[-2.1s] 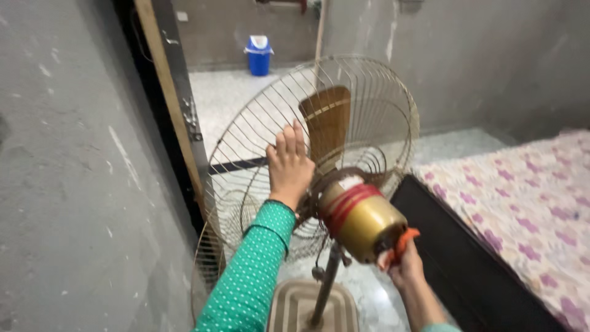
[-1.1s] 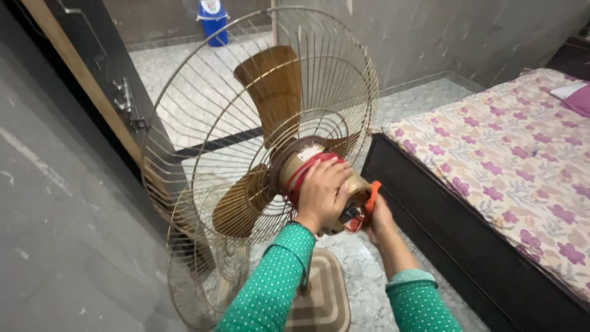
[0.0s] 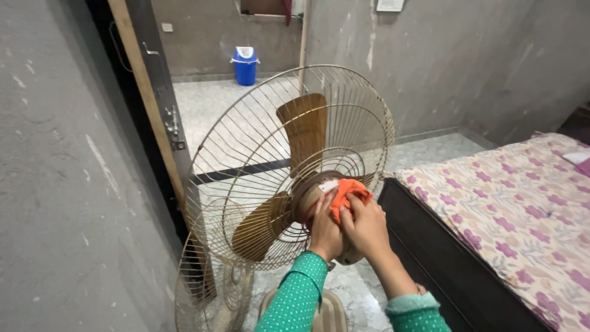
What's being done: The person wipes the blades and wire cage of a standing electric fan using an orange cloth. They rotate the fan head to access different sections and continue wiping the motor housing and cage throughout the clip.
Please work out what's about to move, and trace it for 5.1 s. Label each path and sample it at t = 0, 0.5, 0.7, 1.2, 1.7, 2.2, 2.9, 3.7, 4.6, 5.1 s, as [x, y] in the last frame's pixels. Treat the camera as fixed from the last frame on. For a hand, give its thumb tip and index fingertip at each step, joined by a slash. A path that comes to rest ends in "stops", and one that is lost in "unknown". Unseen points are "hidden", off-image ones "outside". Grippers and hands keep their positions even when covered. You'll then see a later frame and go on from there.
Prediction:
orange cloth: [349, 194] [346, 196] [354, 203] [354, 203] [337, 184] [335, 184] [256, 105] [260, 132] [275, 162] [227, 179]
standing electric fan with wire cage: [318, 192] [312, 196] [315, 197] [318, 198] [312, 191] [317, 186] [314, 166] [321, 176] [319, 178] [314, 183]
left hand: [350, 214]/[350, 194] [344, 216]/[341, 192] [339, 220]/[333, 187] [343, 216]/[332, 187] [344, 215]/[334, 195] [321, 207]/[323, 202] [246, 152]/[244, 139] [235, 156]/[224, 136] [223, 159]/[198, 148] [209, 161]/[194, 150]
right hand: [342, 207]/[349, 193] [339, 212]/[345, 195] [346, 227]/[351, 207] [345, 221]/[351, 204] [331, 189]/[341, 181] [334, 202]/[333, 193] [244, 122]/[247, 101] [254, 152]/[251, 125] [274, 184]/[264, 168] [228, 200]/[220, 170]

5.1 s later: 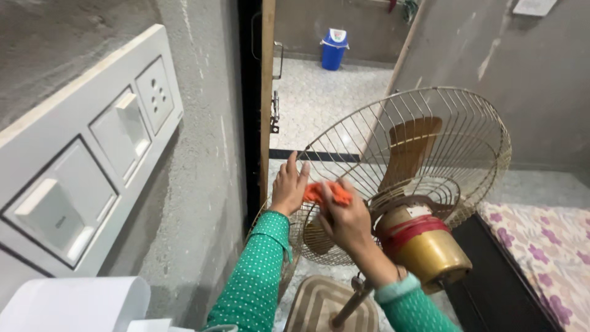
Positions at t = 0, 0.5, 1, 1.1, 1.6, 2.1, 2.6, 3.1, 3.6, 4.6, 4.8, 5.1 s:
orange cloth: [326, 193] [328, 185] [366, 212] [355, 213] [308, 183] [323, 204] [363, 203] [407, 111] [408, 144] [461, 108] [445, 162] [438, 171]
standing electric fan with wire cage: [402, 212] [403, 213] [409, 212] [410, 213] [402, 215] [403, 214] [408, 210] [401, 209] [419, 213] [423, 205] [414, 211] [420, 209]
left hand: [308, 166]/[294, 150] [292, 167]/[293, 170] [293, 170]/[292, 169] [294, 169]/[295, 169] [288, 159]/[301, 168] [293, 165]/[297, 177] [293, 163]/[295, 169] [369, 165]/[355, 120] [366, 171]/[353, 122] [361, 162]/[352, 125] stops
right hand: [322, 211]/[323, 184] [321, 200]/[303, 177] [362, 229]/[353, 207] [351, 228]/[341, 207] [289, 217]/[285, 202] [319, 229]/[303, 213] [353, 218]/[347, 205] [375, 131]/[390, 102] [396, 160]/[401, 143] [443, 130]/[449, 114] [431, 175]/[433, 160] [439, 176]/[439, 165]

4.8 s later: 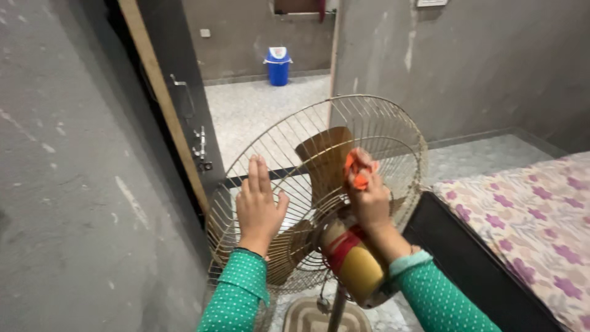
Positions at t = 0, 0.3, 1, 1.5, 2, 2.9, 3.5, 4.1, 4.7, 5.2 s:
orange cloth: [360, 171] [358, 180] [385, 130] [383, 179] [399, 119] [411, 139] [403, 163] [412, 184] [407, 150] [404, 184]
standing electric fan with wire cage: [339, 228] [343, 225] [338, 217] [349, 218] [356, 213] [366, 203] [370, 203] stops
left hand: [280, 193]/[258, 158] [279, 193]/[259, 159] [277, 191]/[256, 157] [274, 192]/[255, 159] [304, 187]/[273, 162] [358, 142]/[334, 133] [353, 147]/[330, 133] [359, 149]/[335, 134] [359, 151]/[335, 136] [355, 152]/[333, 135]
right hand: [352, 186]/[348, 171] [359, 185]/[358, 174] [372, 144]/[376, 132] [386, 187]/[382, 179] [391, 120]/[393, 108] [402, 148]/[407, 130] [395, 173]/[401, 157] [412, 184]/[410, 177] [407, 133]/[398, 140] [395, 192]/[404, 175]

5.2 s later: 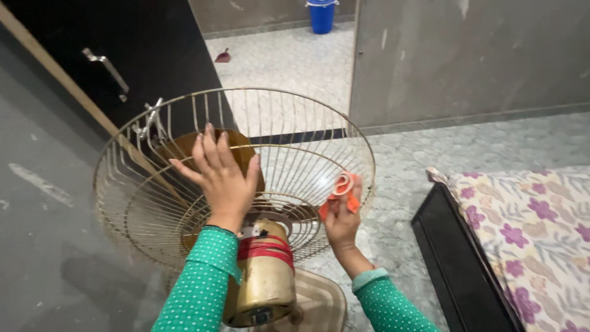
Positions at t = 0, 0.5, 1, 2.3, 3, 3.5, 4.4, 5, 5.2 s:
orange cloth: [342, 194] [352, 205] [328, 214] [403, 177] [324, 209] [314, 215] [321, 216] [347, 207] [314, 238]
right hand: [331, 201]/[344, 182] [348, 210]/[366, 193] [317, 220]/[315, 209] [415, 167]/[430, 166] [320, 219]/[325, 206] [314, 225]/[315, 215] [315, 231]/[319, 218] [335, 217]/[337, 211] [321, 247]/[317, 239]

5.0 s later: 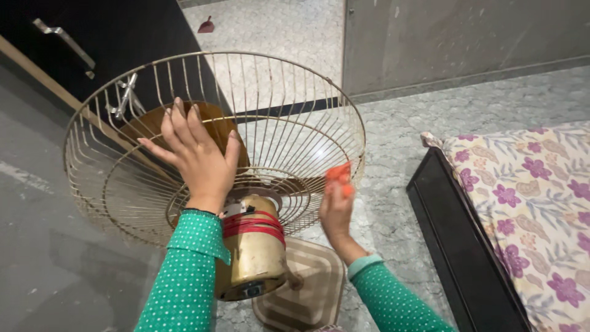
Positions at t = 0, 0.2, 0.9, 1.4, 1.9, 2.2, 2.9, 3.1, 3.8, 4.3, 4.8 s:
orange cloth: [340, 178] [307, 210] [370, 149] [352, 162] [345, 153] [298, 186] [306, 119] [290, 140] [297, 86] [149, 71] [221, 64]
standing electric fan with wire cage: [247, 202] [248, 201] [248, 202] [248, 201] [246, 200] [244, 202] [230, 205] [225, 206] [199, 209] [216, 211] [205, 215]
left hand: [233, 134]/[192, 110] [236, 134]/[193, 108] [236, 136]/[193, 108] [237, 135]/[194, 109] [238, 137]/[195, 108] [235, 138]/[196, 106] [238, 139]/[201, 103] [236, 139]/[200, 103] [205, 139]/[194, 111] [229, 155]/[219, 122] [222, 154]/[212, 116]
right hand: [328, 188]/[330, 183] [315, 219]/[310, 211] [357, 161]/[392, 145] [341, 167]/[350, 158] [338, 155]/[357, 141] [299, 185]/[298, 175] [287, 131]/[300, 117] [288, 156]/[280, 144] [296, 103]/[292, 88] [163, 81]/[158, 68] [211, 42]/[223, 34]

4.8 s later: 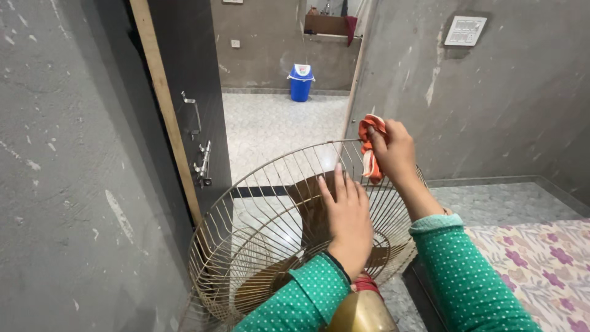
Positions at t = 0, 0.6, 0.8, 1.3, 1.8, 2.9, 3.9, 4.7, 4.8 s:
orange cloth: [371, 143] [411, 133] [348, 133] [393, 162] [413, 155] [397, 158] [381, 167] [396, 167] [388, 191]
standing electric fan with wire cage: [339, 267] [351, 266] [361, 271] [363, 266] [358, 263] [352, 267] stops
left hand: [365, 211]/[356, 179] [370, 211]/[364, 173] [387, 208]/[376, 165] [339, 186]/[312, 167] [337, 196]/[310, 166] [339, 206]/[311, 169] [333, 210]/[305, 171] stops
right hand: [371, 128]/[377, 124] [407, 126]/[414, 124] [356, 139]/[361, 136] [348, 147]/[345, 141] [415, 143]/[420, 140] [404, 147]/[410, 144] [382, 157]/[392, 149] [396, 173]/[402, 164] [382, 194]/[389, 187]

